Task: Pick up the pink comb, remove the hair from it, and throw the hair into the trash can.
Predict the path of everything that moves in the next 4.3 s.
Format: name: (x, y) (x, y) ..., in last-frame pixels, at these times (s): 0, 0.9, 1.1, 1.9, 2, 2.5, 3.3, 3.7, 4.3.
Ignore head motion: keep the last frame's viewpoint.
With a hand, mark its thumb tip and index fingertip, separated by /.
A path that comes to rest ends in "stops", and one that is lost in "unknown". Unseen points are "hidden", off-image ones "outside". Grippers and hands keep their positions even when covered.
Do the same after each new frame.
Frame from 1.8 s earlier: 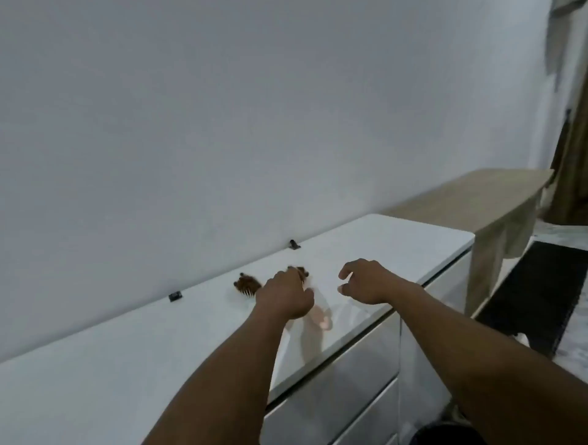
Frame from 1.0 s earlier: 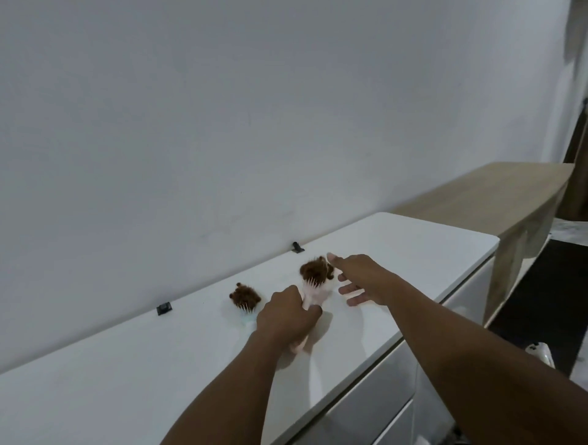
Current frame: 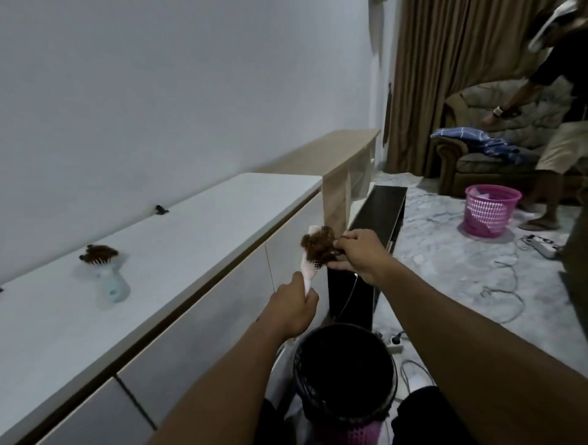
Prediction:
pink comb: (307, 277) (328, 368) (330, 372) (335, 365) (335, 362) (335, 363) (333, 362) (339, 362) (329, 362)
brown hair clump: (320, 245) (342, 349) (340, 353) (344, 344) (347, 343) hidden hidden hidden hidden
left hand: (313, 286)/(307, 286) (331, 373)/(324, 370) (332, 374)/(326, 371) (337, 366)/(334, 367) (338, 364)/(333, 366) (338, 365)/(334, 367) (336, 362)/(333, 366) (342, 363)/(338, 365) (332, 365)/(329, 366)
right hand: (336, 246)/(335, 246) (351, 344)/(351, 350) (333, 340)/(344, 347) (343, 347)/(346, 344) (348, 345)/(351, 344) (345, 340)/(348, 342) (345, 343)/(350, 347) (343, 334)/(343, 358) (345, 345)/(354, 352)

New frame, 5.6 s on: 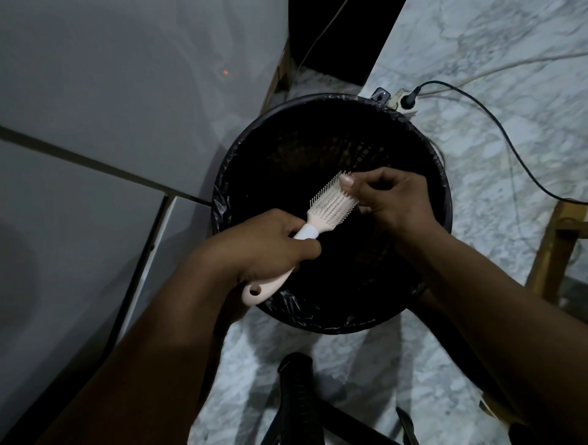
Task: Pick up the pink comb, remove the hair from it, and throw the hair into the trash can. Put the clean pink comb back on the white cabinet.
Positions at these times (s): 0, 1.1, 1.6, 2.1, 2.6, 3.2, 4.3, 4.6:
pink comb: (309, 231) (308, 233) (294, 225) hidden hidden hidden hidden hidden
left hand: (319, 247)/(313, 257) (316, 250)/(309, 259) (305, 243)/(290, 249) unknown
right hand: (342, 179)/(347, 183) (377, 175)/(371, 192) (351, 206)/(354, 184) unknown

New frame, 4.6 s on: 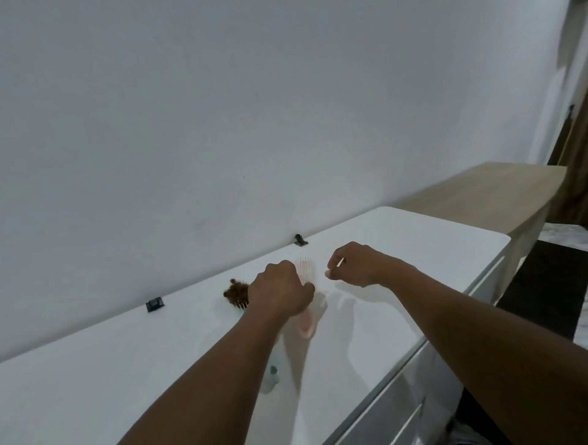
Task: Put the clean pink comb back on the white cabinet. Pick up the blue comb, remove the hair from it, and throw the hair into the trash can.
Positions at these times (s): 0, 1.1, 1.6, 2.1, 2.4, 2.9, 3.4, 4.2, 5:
light blue comb: (270, 372) (261, 331) (248, 324) (322, 286) (455, 301) (581, 393) outside outside outside
brown hair clump: (237, 293) (242, 289) (244, 285) (315, 241) (443, 236) (580, 336) outside outside outside
left hand: (307, 281)/(290, 277) (272, 326)/(240, 326) (252, 316)/(235, 321) (337, 290)/(316, 308) (479, 306)/(449, 329) outside/(585, 420) outside outside outside
right hand: (327, 272)/(334, 271) (269, 292)/(276, 291) (265, 296)/(270, 296) (349, 257)/(356, 235) (510, 248)/(507, 219) outside outside outside outside

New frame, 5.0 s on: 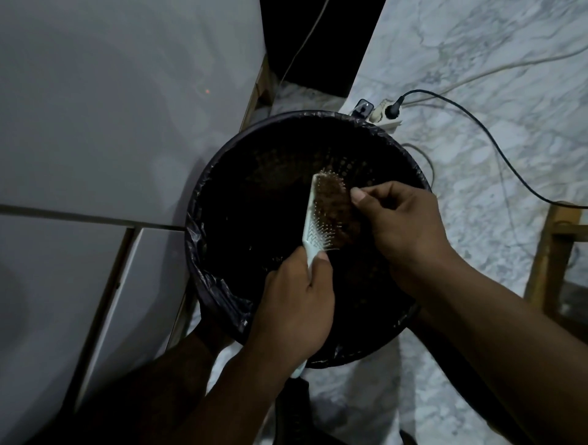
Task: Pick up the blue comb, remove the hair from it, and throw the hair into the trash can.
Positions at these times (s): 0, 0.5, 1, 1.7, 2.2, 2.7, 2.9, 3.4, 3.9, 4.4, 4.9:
light blue comb: (314, 257) (313, 252) (303, 250) (312, 255) (307, 246) (303, 244) (307, 249) (309, 244) (303, 243) (289, 239) (319, 249)
brown hair clump: (334, 202) (341, 197) (343, 196) (347, 197) (366, 185) (366, 190) (366, 177) (381, 176) (386, 180) hidden hidden
left hand: (322, 247)/(330, 273) (321, 244)/(326, 266) (316, 241)/(317, 270) (326, 248)/(320, 278) (320, 238)/(318, 265) (315, 235)/(314, 264) (320, 240)/(319, 266) (323, 237)/(318, 264) (318, 233)/(314, 260) (301, 229)/(299, 251) (334, 236)/(333, 272)
right hand: (355, 189)/(352, 200) (357, 185)/(355, 199) (353, 185)/(347, 194) (332, 182)/(334, 176) (346, 181)/(341, 179) (352, 174)/(338, 175) (330, 188)/(333, 181) (347, 176)/(343, 175) (347, 180)/(345, 182) (331, 204)/(346, 167) (349, 158)/(352, 173)

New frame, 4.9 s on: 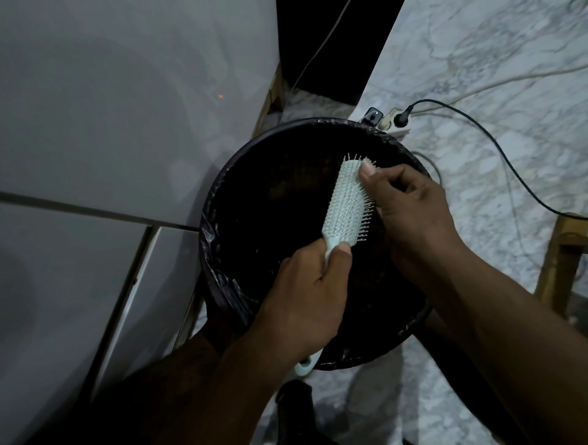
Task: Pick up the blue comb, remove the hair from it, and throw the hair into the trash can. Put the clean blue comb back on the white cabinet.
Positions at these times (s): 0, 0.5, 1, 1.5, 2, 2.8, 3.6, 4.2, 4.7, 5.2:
light blue comb: (331, 251) (319, 254) (309, 255) (313, 253) (331, 257) (322, 260) (320, 255) (297, 259) (265, 297) hidden
left hand: (345, 239)/(343, 274) (328, 245)/(331, 281) (319, 242)/(320, 273) (323, 244)/(324, 270) (345, 252)/(336, 289) (333, 256)/(323, 293) (331, 248)/(328, 286) (310, 252)/(309, 286) (292, 290)/(275, 292) unknown
right hand: (361, 164)/(363, 179) (313, 214)/(337, 164) (359, 180)/(360, 217) (325, 193)/(347, 161) (364, 167)/(357, 184) (349, 181)/(354, 194) (348, 187)/(353, 196) (354, 204)/(356, 210) (354, 239)/(368, 237) unknown

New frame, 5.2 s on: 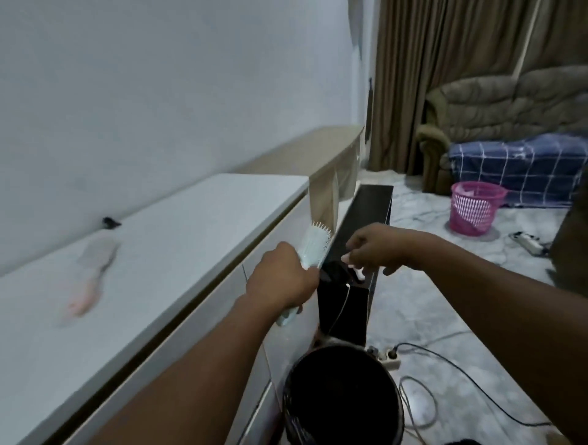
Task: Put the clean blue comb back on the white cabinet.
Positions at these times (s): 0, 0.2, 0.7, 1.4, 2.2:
pink comb: (92, 273) (92, 273) (92, 273) (92, 273) (16, 307)
light blue comb: (305, 265) (279, 221) (53, 208) outside outside
left hand: (316, 269)/(298, 268) (289, 222)/(270, 220) (59, 202)/(37, 205) outside outside
right hand: (349, 259)/(352, 260) (331, 217)/(339, 206) (155, 184)/(174, 168) (31, 284)/(67, 278) (21, 319)/(26, 304)

